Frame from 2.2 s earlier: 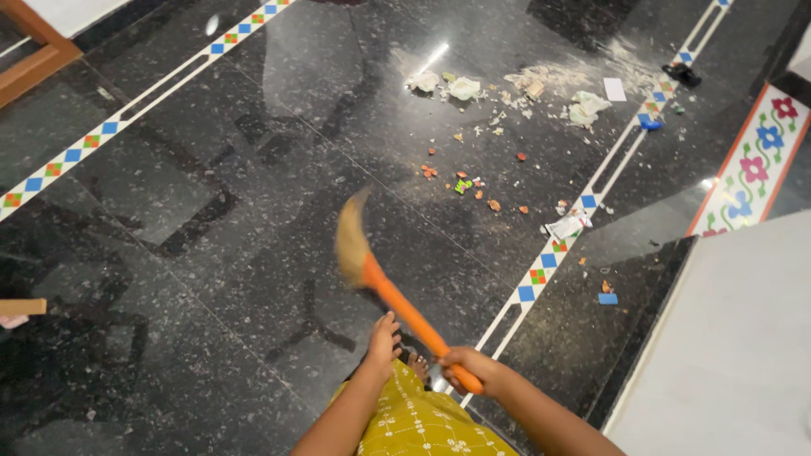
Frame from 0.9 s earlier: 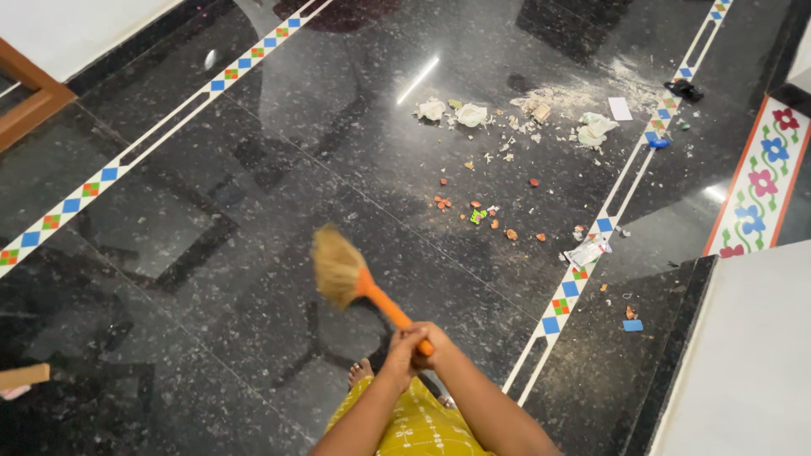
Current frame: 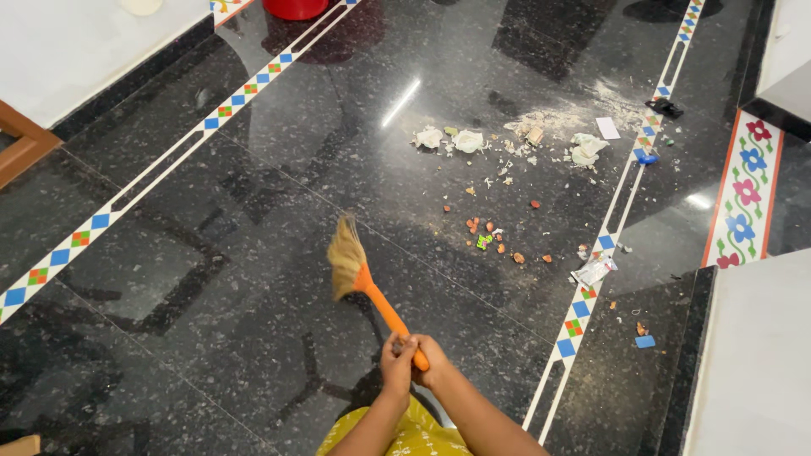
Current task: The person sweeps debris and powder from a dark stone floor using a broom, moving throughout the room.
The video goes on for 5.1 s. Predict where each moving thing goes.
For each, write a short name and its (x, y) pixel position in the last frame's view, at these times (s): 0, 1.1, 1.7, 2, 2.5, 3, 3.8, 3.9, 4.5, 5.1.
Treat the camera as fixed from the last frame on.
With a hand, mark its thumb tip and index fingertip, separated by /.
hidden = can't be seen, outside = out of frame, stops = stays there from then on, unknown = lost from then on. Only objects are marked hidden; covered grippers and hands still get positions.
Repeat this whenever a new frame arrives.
grass broom with orange handle: (369, 286) (460, 196) (381, 150) (364, 170) (353, 165) (356, 191) (415, 187) (392, 180) (437, 187) (452, 204)
left hand: (414, 340)/(400, 331) (414, 352)/(413, 348) (364, 253)/(361, 246) (359, 250)/(354, 236) (368, 231)/(362, 222) (373, 210)/(372, 211) (364, 224)/(365, 222) (362, 222)/(364, 222) (361, 222)/(365, 222) (376, 222)/(379, 222)
right hand: (407, 334)/(402, 338) (454, 330)/(457, 340) (397, 265)/(405, 270) (387, 259)/(399, 256) (383, 246)/(393, 242) (403, 258)/(410, 247) (409, 243)/(422, 239) (392, 240)/(404, 233) (419, 231)/(430, 226) (441, 255)/(455, 250)

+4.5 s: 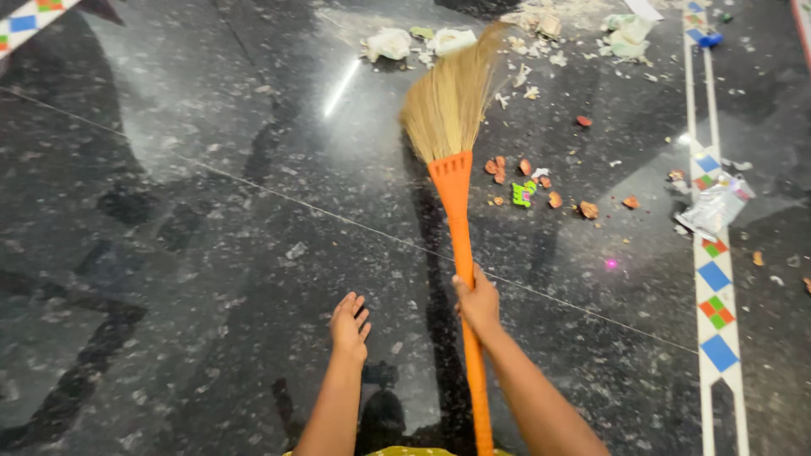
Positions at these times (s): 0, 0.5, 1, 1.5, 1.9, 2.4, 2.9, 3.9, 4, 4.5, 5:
grass broom with orange handle: (454, 196) (485, 214) (515, 264) (536, 287) (587, 236) (643, 261) (571, 259) (632, 221) (597, 221) (590, 198) (536, 209)
left hand: (350, 298)/(353, 294) (374, 291)/(377, 285) (375, 289)/(380, 283) (409, 296)/(416, 289) (423, 311)/(426, 300) (432, 300)/(439, 292) (433, 295)/(440, 287) (413, 288)/(423, 279) (411, 286)/(421, 277) (405, 285)/(414, 276) (397, 283)/(408, 274)
right hand: (455, 279)/(466, 263) (505, 303)/(519, 284) (600, 324)/(610, 306) (626, 357)/(642, 349) (632, 329)/(653, 336) (683, 359)/(706, 368) (635, 333)/(655, 333) (662, 318)/(680, 329) (646, 315)/(664, 323) (622, 296)/(637, 304) (572, 281)/(581, 291)

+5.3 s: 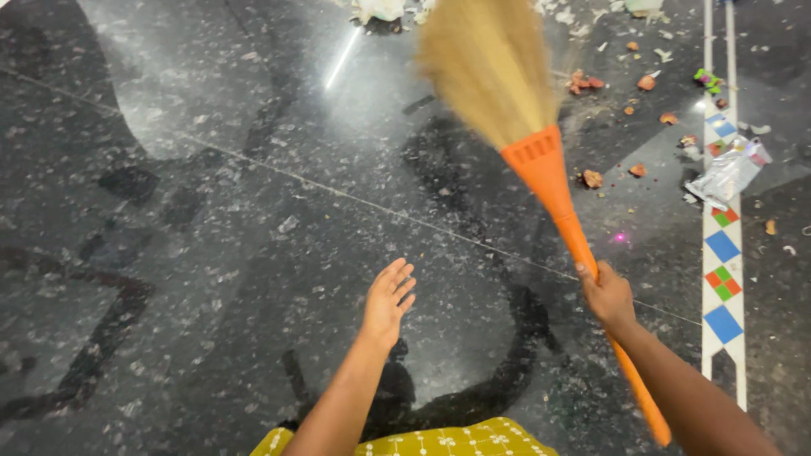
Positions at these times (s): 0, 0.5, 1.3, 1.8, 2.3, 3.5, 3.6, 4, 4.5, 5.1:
grass broom with orange handle: (540, 167) (434, 248) (271, 259) (179, 318) (193, 304) (242, 149) (252, 139) (294, 149) (305, 143) (259, 111)
crumpled white tissue: (380, 8) (380, 8) (380, 8) (380, 8) (380, 8) (380, 8) (380, 8) (380, 8) (366, 50) (504, 85)
left hand: (392, 272)/(402, 261) (349, 282)/(316, 289) (299, 292)/(286, 291) (272, 315)/(268, 318) (339, 330)/(327, 331) (305, 321)/(286, 308) (305, 318)/(283, 305) (317, 319)/(281, 293) (327, 301)/(256, 273) (326, 308)/(260, 278)
right hand: (579, 265)/(590, 282) (518, 295)/(533, 283) (359, 315)/(373, 303) (362, 365)/(355, 329) (378, 351)/(391, 338) (335, 296)/(351, 300) (333, 307)/(344, 314) (357, 308)/(364, 310) (367, 307)/(373, 311) (318, 271)/(324, 273)

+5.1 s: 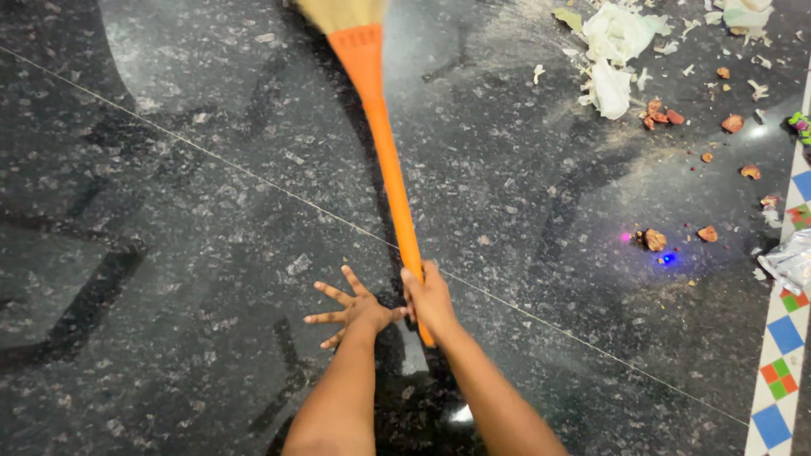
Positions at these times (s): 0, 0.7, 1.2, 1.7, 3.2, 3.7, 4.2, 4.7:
grass broom with orange handle: (369, 89) (397, 69) (533, 71) (477, 96) (511, 124) (676, 151) (633, 148) (677, 119)
crumpled white tissue: (608, 89) (608, 89) (608, 89) (608, 89) (608, 89) (608, 89) (608, 89) (749, 61)
crumpled greenish-white tissue: (621, 33) (621, 33) (621, 33) (621, 33) (621, 33) (621, 33) (621, 33) outside
left hand: (408, 310)/(341, 267) (408, 317)/(340, 271) (408, 318)/(342, 273) (406, 316)/(336, 274) (423, 268)/(370, 246) (482, 259)/(469, 242) (532, 268)/(521, 253) (544, 265)/(532, 252)
right hand: (407, 272)/(409, 273) (405, 264)/(411, 270) (498, 212)/(496, 223) (476, 284)/(478, 289) (529, 329)/(531, 331) (612, 316)/(604, 327) (631, 331)/(641, 333) (636, 297)/(629, 303)

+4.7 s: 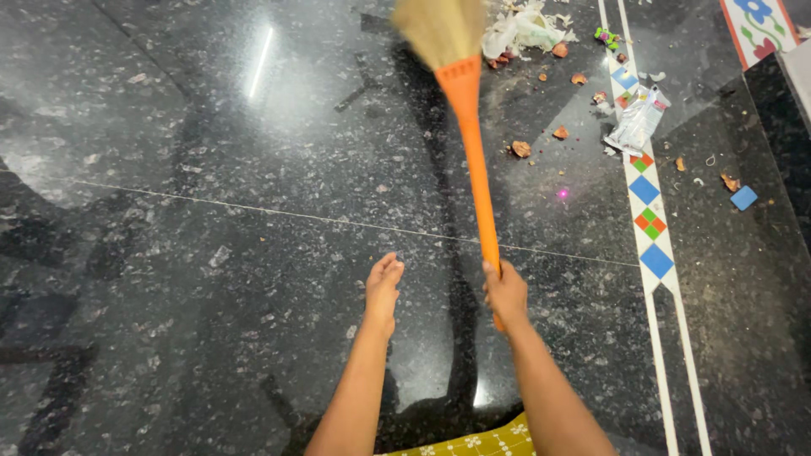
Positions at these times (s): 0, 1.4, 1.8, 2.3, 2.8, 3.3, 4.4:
grass broom with orange handle: (464, 101) (478, 118) (516, 140) (447, 166) (513, 121) (439, 101) (251, 141)
crumpled white tissue: (499, 38) (507, 48) (536, 48) (527, 91) stops
left hand: (399, 266)/(393, 255) (393, 270)/(392, 260) (414, 274)/(415, 263) (418, 266)/(419, 256) (406, 265)/(406, 255) (380, 258)/(383, 250) (318, 284)/(292, 274)
right hand: (489, 264)/(490, 270) (541, 307)/(545, 307) (562, 304)/(571, 303) (541, 353)/(545, 347) (532, 307)/(520, 316) (491, 287)/(487, 300) (385, 326)/(389, 325)

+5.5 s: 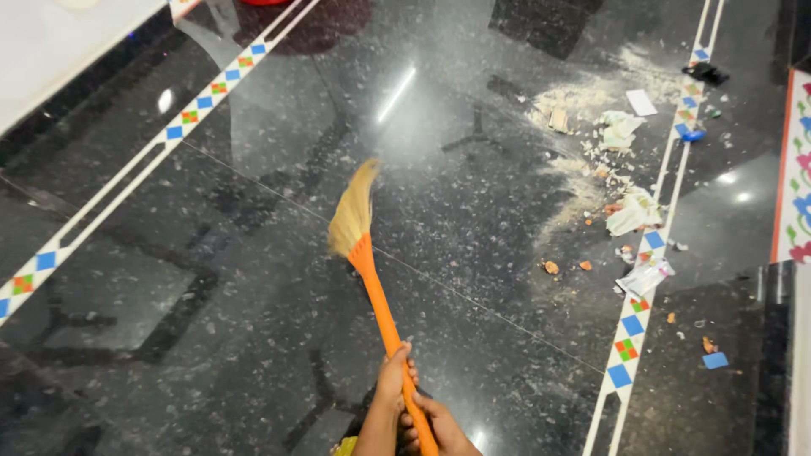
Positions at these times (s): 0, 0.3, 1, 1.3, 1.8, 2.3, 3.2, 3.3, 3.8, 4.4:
grass broom with orange handle: (365, 263) (326, 323) (508, 327) (393, 334) (325, 325) (482, 220) (419, 157) (459, 148) (405, 139) (509, 118)
left hand: (406, 345)/(406, 348) (387, 384)/(391, 390) (382, 423)/(385, 411) (400, 421)/(406, 411) (343, 373)/(352, 367) (356, 334)/(366, 329) (352, 209)/(357, 217) (356, 203)/(361, 210) (405, 181)/(411, 193) (394, 149)/(401, 161)
right hand: (415, 393)/(406, 409) (407, 446)/outside (505, 407)/(507, 414) (460, 446)/(456, 442) (401, 358)/(397, 365) (471, 295)/(471, 299) (455, 203)/(450, 207) (468, 193)/(465, 197) (428, 197)/(424, 199) (481, 164)/(481, 168)

